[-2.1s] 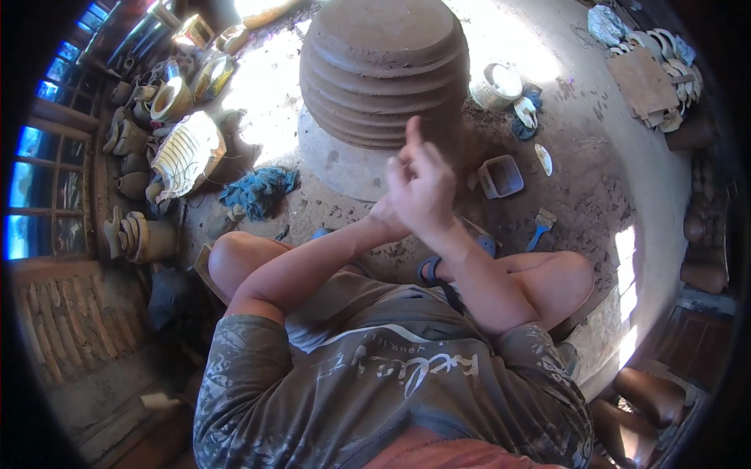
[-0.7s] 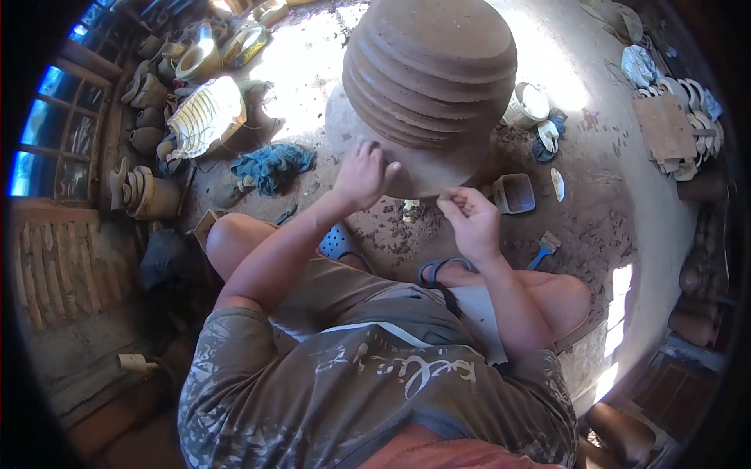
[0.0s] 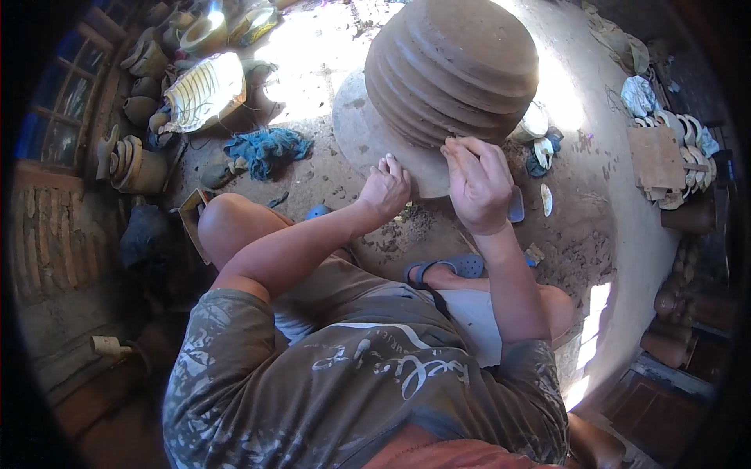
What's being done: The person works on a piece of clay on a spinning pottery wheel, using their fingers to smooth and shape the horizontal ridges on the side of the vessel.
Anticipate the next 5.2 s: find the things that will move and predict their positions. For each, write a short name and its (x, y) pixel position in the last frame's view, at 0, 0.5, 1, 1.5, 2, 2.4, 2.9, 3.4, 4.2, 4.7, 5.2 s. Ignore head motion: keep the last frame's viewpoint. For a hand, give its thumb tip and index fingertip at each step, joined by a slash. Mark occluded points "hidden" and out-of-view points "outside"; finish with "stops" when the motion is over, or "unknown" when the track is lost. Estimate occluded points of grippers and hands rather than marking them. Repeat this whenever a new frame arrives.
ridged clay vessel: (452, 70) (454, 69) (451, 73) (441, 77) (428, 73) (432, 71) (433, 72) (434, 70) (436, 69) (426, 71) (437, 71)
small flat scraper: (447, 142) (446, 130) (446, 131) (462, 137) (518, 131) (516, 118) (514, 121) hidden hidden hidden hidden
left hand: (398, 186)/(394, 171) (399, 186)/(395, 171) (371, 175)/(372, 162) (343, 162)/(345, 133) (349, 168)/(342, 146) (389, 197)/(381, 175) (431, 218)/(429, 197) (471, 214)/(480, 203) (396, 225)/(389, 206) (359, 187)/(346, 174) (398, 220)/(386, 204)
right hand: (451, 155)/(453, 141) (453, 138)/(453, 129) (454, 140)/(452, 132) (470, 147)/(468, 141) (516, 138)/(518, 135) (516, 116)/(515, 121) (513, 119)/(513, 125) (498, 121)/(494, 131) (449, 129)/(476, 149) (491, 132)/(502, 140) (508, 124)/(504, 130)

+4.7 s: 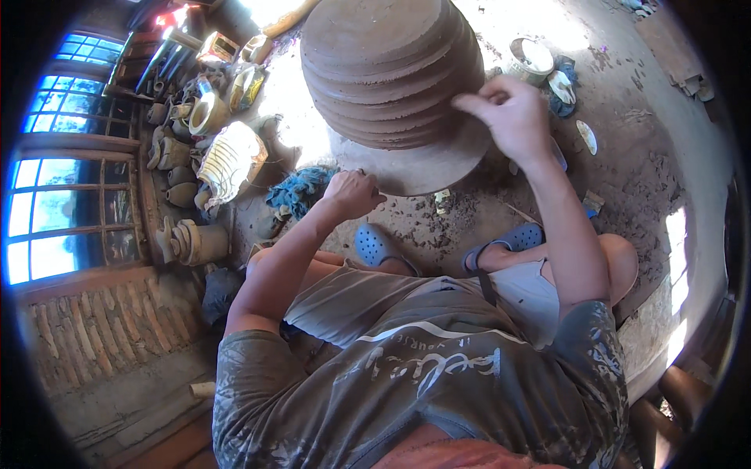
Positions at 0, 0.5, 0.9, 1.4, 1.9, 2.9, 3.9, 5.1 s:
ridged clay vessel: (391, 67) (394, 64) (395, 62) (390, 57) (392, 62) (409, 68) (414, 62) (396, 67)
round pottery wheel: (408, 163) (412, 157) (411, 159) (395, 152) (409, 159) (417, 161) (414, 162) (397, 157)
small flat scraper: hidden hidden hidden (392, 168) (440, 201) (448, 165) (402, 137) hidden
left hand: (382, 200)/(367, 191) (426, 219)/(412, 206) (478, 213)/(465, 202) (476, 197)/(467, 190) (434, 174)/(442, 219) (420, 194)/(390, 164) (398, 191)/(383, 162) (435, 197)/(432, 177)
right hand: (459, 101)/(480, 102) (475, 83)/(475, 91) (464, 93)/(467, 103) (384, 166)/(401, 166) (446, 212)/(445, 201) (449, 172)/(449, 165) (412, 142)/(407, 139) (399, 177)/(422, 124)

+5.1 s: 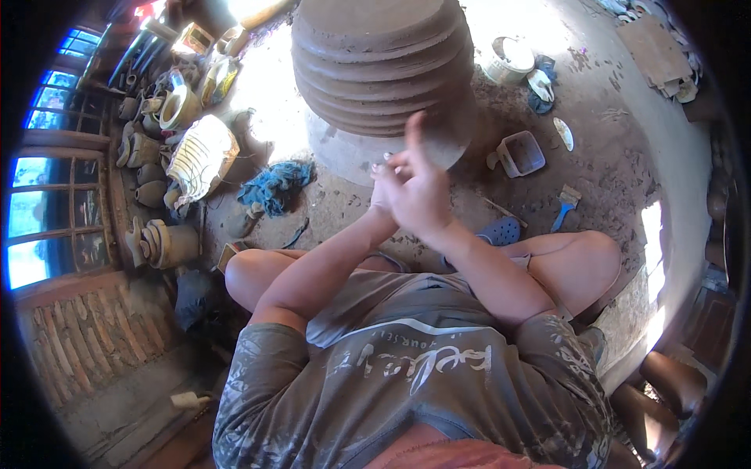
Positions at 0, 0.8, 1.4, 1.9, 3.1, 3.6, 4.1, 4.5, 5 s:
ridged clay vessel: (383, 59) (388, 52) (394, 53) (399, 51) (397, 59) (388, 58) stops
round pottery wheel: (378, 150) (395, 149) (398, 152) (384, 145) (400, 156) (395, 152) stops
small flat scraper: hidden (413, 195) (440, 168) (384, 131) (444, 122) (476, 87) hidden hidden hidden
left hand: (416, 192)/(412, 171) (407, 185)/(411, 215) (398, 175)/(374, 161) (404, 176)/(395, 165) (334, 167)/(328, 145) (359, 182)/(351, 167) (432, 205)/(421, 189) (460, 192)/(457, 174) (420, 177)/(419, 189)
right hand: (386, 169)/(413, 114) (422, 206)/(420, 194) (442, 173)/(443, 165) (394, 135)/(388, 128) (451, 123)/(453, 119) (476, 86)/(477, 91) (473, 86)/(476, 89) (451, 100)/(455, 109) (439, 180)/(440, 158)

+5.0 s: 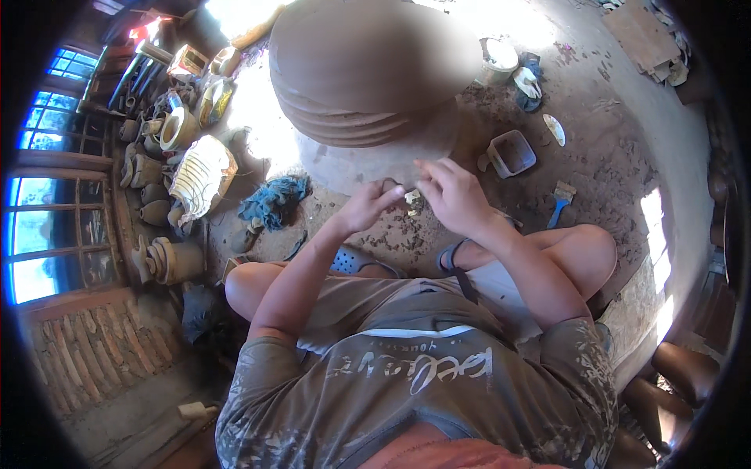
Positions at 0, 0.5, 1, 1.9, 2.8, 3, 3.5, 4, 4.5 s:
small flat scraper: hidden (405, 199) (400, 200) (394, 151) (467, 85) (449, 106) (427, 154) (407, 196) (412, 194)
left hand: (403, 185)/(405, 197) (401, 194)/(411, 214) (398, 191)/(398, 197) (361, 198)/(331, 166) (349, 198)/(324, 166) (375, 201)/(343, 177) (399, 204)/(386, 188) (397, 191)/(405, 212) (407, 196)/(408, 207)
right hand: (420, 187)/(420, 165) (409, 216)/(403, 200) (410, 203)/(410, 189) (399, 158)/(404, 149) (469, 84)/(467, 80) (445, 112)/(436, 103) (351, 198)/(343, 174) (404, 214)/(404, 200) (415, 206)/(414, 194)

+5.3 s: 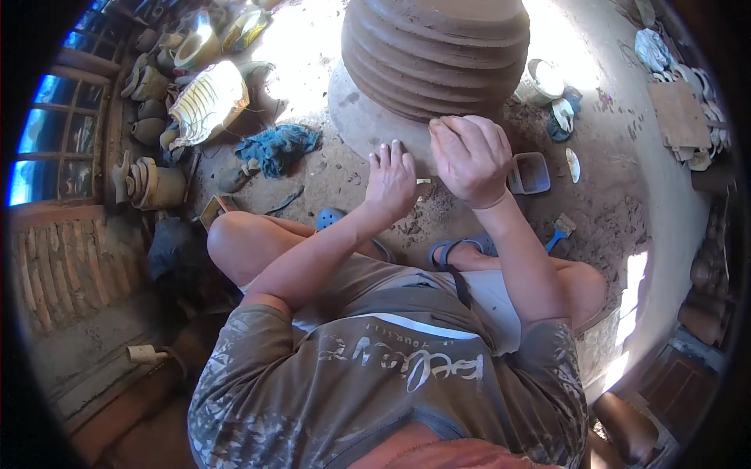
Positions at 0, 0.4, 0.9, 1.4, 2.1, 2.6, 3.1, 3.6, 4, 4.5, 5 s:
ridged clay vessel: (435, 52) (437, 51) (432, 52) (424, 49) (425, 42) (423, 43) (433, 51) (441, 47) (443, 51) (431, 58) (420, 58)
round pottery wheel: (399, 131) (402, 139) (411, 142) (408, 142) (405, 138) (406, 135) (399, 132) (397, 135) (404, 142) (412, 142) (401, 136)
small flat scraper: (434, 122) (420, 112) (463, 120) hidden hidden hidden (440, 134) (413, 116) (421, 121) (484, 125) (476, 125)
left hand: (423, 183)/(403, 158) (392, 174)/(381, 139) (349, 152)/(347, 115) (375, 173)/(368, 137) (468, 195)/(468, 181) (435, 189)/(439, 169) (417, 184)/(404, 163) (401, 171)/(391, 148) (371, 162)/(361, 139) (357, 157)/(344, 141) (423, 196)/(414, 173)
right hand: (440, 134)/(439, 124) (429, 125)/(424, 114) (473, 125)/(471, 121) (504, 100)/(502, 101) (466, 106)/(467, 116) (463, 160)/(458, 151) (441, 142)/(447, 135) (418, 121)/(415, 118) (427, 125)/(427, 127) (487, 126)/(490, 122) (465, 129)/(484, 106)

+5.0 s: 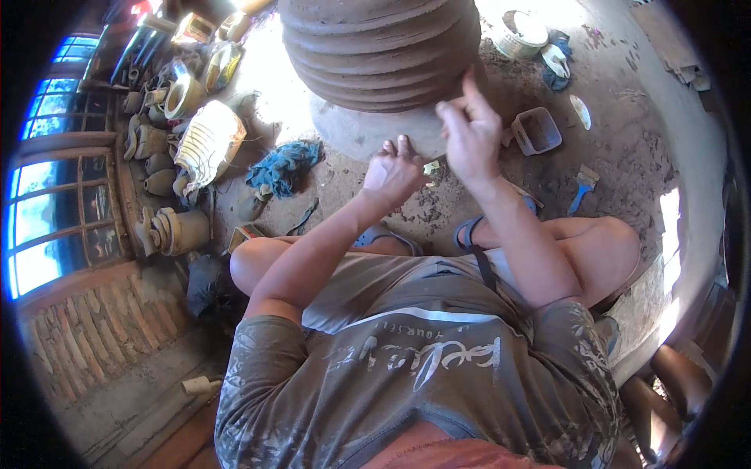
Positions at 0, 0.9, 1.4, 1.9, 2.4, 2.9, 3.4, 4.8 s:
ridged clay vessel: (379, 47) (365, 37) (373, 48) (367, 52) (360, 46) (360, 31) (363, 30) (341, 29)
round pottery wheel: (390, 128) (383, 125) (367, 126) (388, 132) (394, 131) (398, 122) (403, 125) (404, 105)
small flat scraper: (451, 97) (434, 103) (391, 111) (428, 105) (418, 129) (409, 150) (402, 168) hidden
left hand: (428, 181)/(414, 161) (435, 176)/(425, 160) (399, 163)/(389, 159) (349, 160)/(341, 144) (368, 165)/(359, 151) (383, 162)/(381, 145) (401, 162)/(408, 184) (349, 170)/(339, 125)
right hand: (442, 104)/(457, 75) (440, 114)/(440, 102) (400, 123)/(401, 118) (438, 112)/(438, 108) (457, 87)/(465, 67) (375, 164)/(377, 153) (408, 191)/(405, 177) (623, 259)/(627, 269)

